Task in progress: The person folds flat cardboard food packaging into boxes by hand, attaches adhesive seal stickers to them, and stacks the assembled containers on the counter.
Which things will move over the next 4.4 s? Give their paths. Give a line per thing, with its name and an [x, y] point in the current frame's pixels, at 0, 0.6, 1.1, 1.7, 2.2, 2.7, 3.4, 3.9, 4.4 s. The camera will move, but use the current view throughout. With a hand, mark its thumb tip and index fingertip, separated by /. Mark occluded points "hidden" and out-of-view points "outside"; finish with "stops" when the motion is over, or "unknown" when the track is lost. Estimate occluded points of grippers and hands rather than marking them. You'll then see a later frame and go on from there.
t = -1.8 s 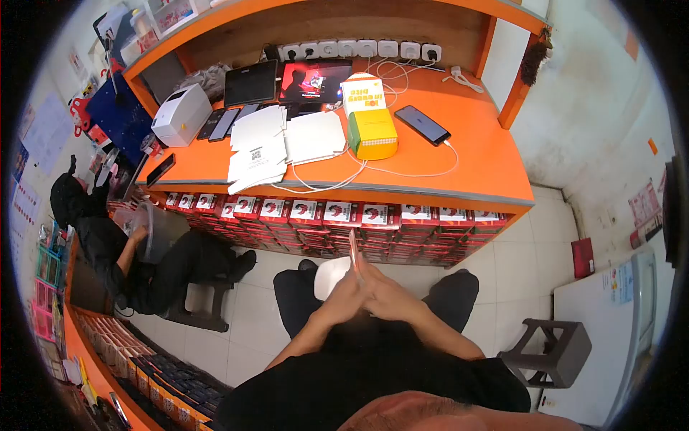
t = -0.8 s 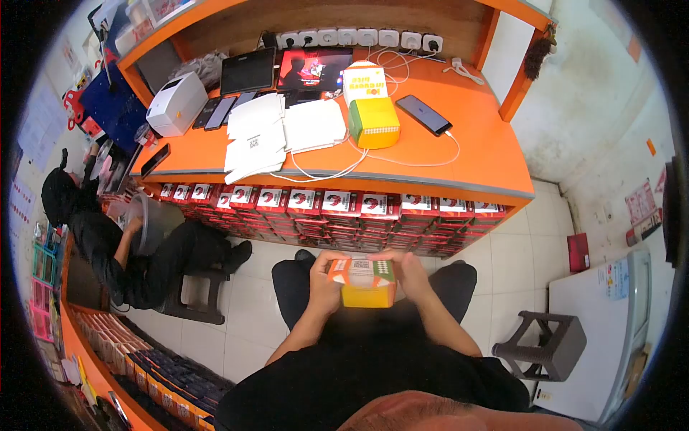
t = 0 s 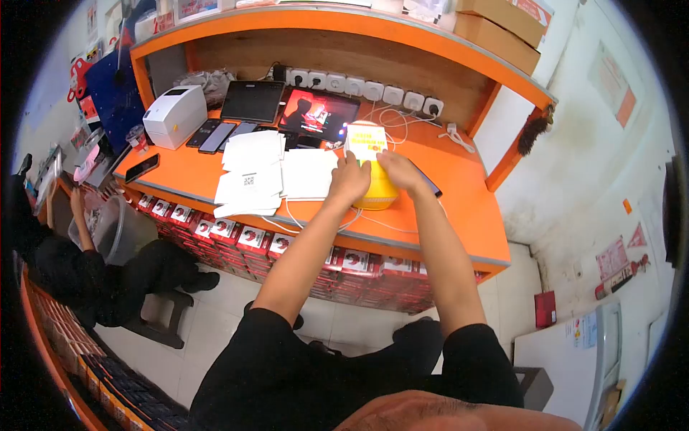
folded yellow and white food box: [369, 162] [389, 179] [388, 185] [388, 199] [392, 183] stops
stack of nested yellow and green food boxes: [375, 192] [393, 206] [396, 209] [393, 212] [392, 197] [395, 191] stops
flat white box blank with QR code: [251, 173] [251, 173] [251, 173] [251, 173] [251, 173] [255, 170] [252, 155] [209, 137] [332, 258]
left hand: [368, 161]/[347, 154] [387, 176]/[367, 170] [387, 177]/[368, 179] [382, 181]/[368, 184] [376, 187]/[367, 177] [269, 209]/[267, 203] [246, 186]/[241, 194] [235, 251]/[233, 248] [318, 331]/[316, 326]
right hand: [381, 153]/[380, 153] [404, 170]/[404, 179] [404, 171]/[401, 181] [366, 159]/[368, 166] [412, 188]/[412, 182] [412, 341]/[410, 340] [408, 338]/[408, 338] [392, 327]/[390, 323] [340, 316]/[333, 309]

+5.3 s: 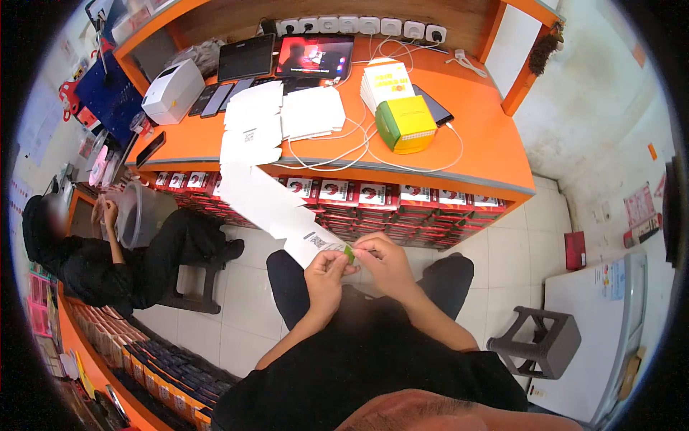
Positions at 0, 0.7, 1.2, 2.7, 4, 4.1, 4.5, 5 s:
flat white box blank with QR code: [282, 213] [300, 208] [290, 126] hidden hidden hidden hidden hidden
bunch of flat white box blanks: [253, 123] [253, 123] [246, 130] [297, 159] [358, 267] [359, 269] [358, 266] [354, 256]
left hand: [344, 255]/[345, 256] [352, 261]/[353, 260] [210, 149]/[207, 150] [320, 223]/[306, 196] [333, 277]/[339, 273] [333, 278]/[337, 279] [341, 288]/[341, 282] [334, 283]/[334, 274]
right hand: [357, 254]/[356, 250] [365, 248]/[364, 245] [323, 118]/[321, 122] [334, 203]/[338, 185] [390, 277]/[381, 277] [389, 277]/[381, 279] [387, 281]/[387, 280] [393, 292]/[375, 284]

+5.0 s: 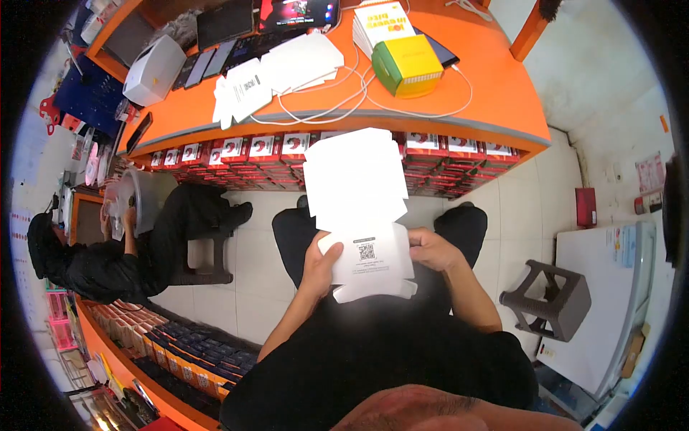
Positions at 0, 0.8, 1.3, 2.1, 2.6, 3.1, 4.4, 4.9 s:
bunch of flat white box blanks: [360, 213] [353, 190] [334, 181] [344, 167] [329, 179] [335, 178] [317, 180] [346, 176]
left hand: [340, 244]/[339, 235] [334, 221]/[332, 209] [325, 233]/[323, 215] [309, 224]/[332, 207] [322, 247]/[332, 223] [311, 243]/[312, 220] [322, 219]/[323, 201] [298, 219]/[320, 213]
right hand: [404, 252]/[384, 242] [376, 234]/[368, 212] [382, 237]/[370, 206] [393, 217]/[377, 193] [389, 222]/[376, 197] [388, 224]/[370, 199] [362, 259]/[356, 222] [389, 228]/[373, 199]

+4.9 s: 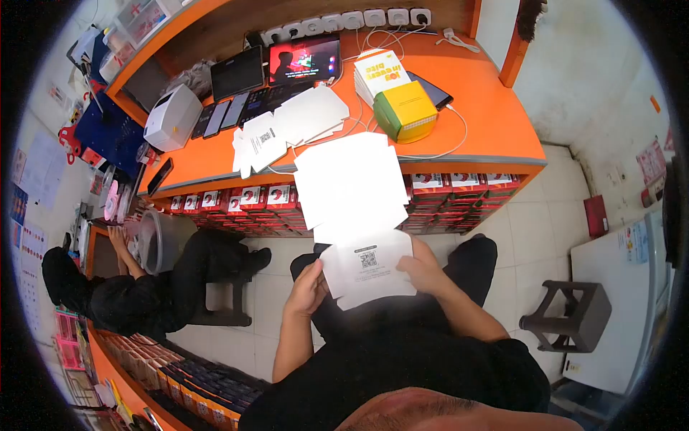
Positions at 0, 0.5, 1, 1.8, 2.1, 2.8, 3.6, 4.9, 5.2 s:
bunch of flat white box blanks: [357, 219] [350, 226] [330, 222] [343, 243] [356, 245] [360, 235] [348, 254] [379, 233] [379, 235]
left hand: [316, 260]/[336, 254] [347, 285]/[353, 266] [354, 271]/[352, 261] [312, 245]/[307, 227] [330, 246]/[328, 234] [361, 249]/[361, 244] [315, 237]/[319, 224] [312, 229]/[332, 220] [330, 248]/[338, 213]
right hand: [399, 263]/[383, 239] [405, 265]/[391, 241] [392, 277]/[381, 248] [390, 279]/[377, 254] [384, 230]/[378, 204] [377, 221]/[376, 199] [385, 258]/[365, 238] [408, 209]/[399, 191] [409, 210]/[402, 190]

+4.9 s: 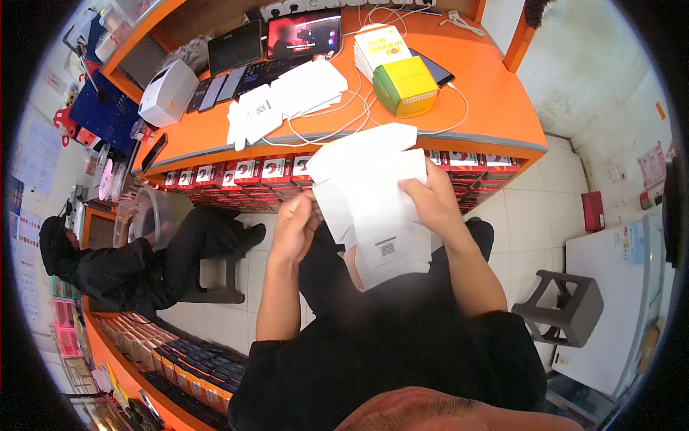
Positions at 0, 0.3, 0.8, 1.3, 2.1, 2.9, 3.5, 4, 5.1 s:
bunch of flat white box blanks: [374, 205] [374, 206] [360, 201] [378, 205] [377, 216] [405, 178] [484, 112] hidden [486, 117]
flat white box blank with QR code: hidden hidden hidden hidden hidden hidden hidden [466, 74] [314, 196]
left hand: [305, 199]/[326, 191] [323, 218]/[332, 184] [358, 198]/[344, 169] [308, 201]/[347, 190] [342, 196]/[350, 195] [367, 219]/[367, 204] [349, 239]/[351, 223] [357, 220]/[350, 195] [300, 232]/[295, 222]
right hand: [405, 181]/[397, 163] [406, 182]/[399, 162] [384, 201]/[384, 173] [409, 179]/[403, 154] [403, 196]/[401, 174] [427, 213]/[442, 188] [509, 116]/[517, 109] [501, 116]/[500, 116] [364, 239]/[361, 234]

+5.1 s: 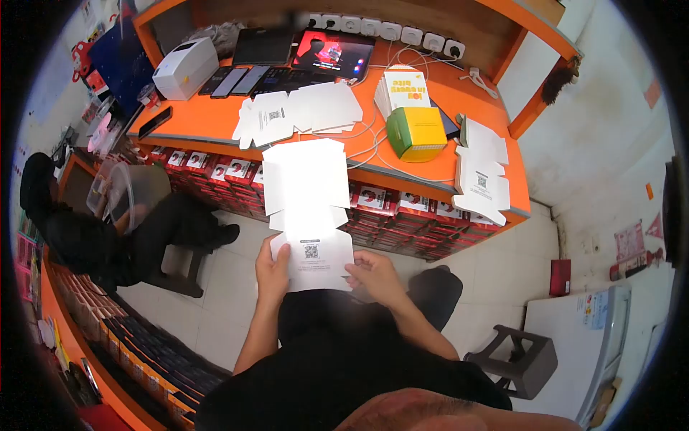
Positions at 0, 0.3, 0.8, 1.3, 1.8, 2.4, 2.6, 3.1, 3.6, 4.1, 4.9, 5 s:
flat white box blank with QR code: [308, 215] [330, 208] [358, 229] [320, 227] [274, 249] [269, 227] [239, 235] [197, 260] [279, 239] [344, 251] [316, 281] [316, 280]
left hand: [286, 247]/[282, 235] [323, 296]/[319, 276] [346, 296]/[349, 291] [345, 291]/[342, 292] [332, 291]/[333, 290] [304, 289]/[305, 285] [284, 289]/[287, 282] [243, 294]/[247, 286] [289, 302]/[291, 288] [346, 292]/[343, 281] [337, 282]/[335, 280] [334, 283]/[332, 279]
right hand: [347, 267]/[344, 261] [353, 265]/[351, 260] [376, 274]/[374, 268] [358, 292]/[357, 280] [337, 293]/[338, 286] [304, 296]/[304, 291] [281, 293]/[280, 288] [248, 291]/[250, 288] [298, 281]/[304, 258] [367, 272]/[362, 270] [346, 283]/[345, 278] [345, 284]/[344, 277]

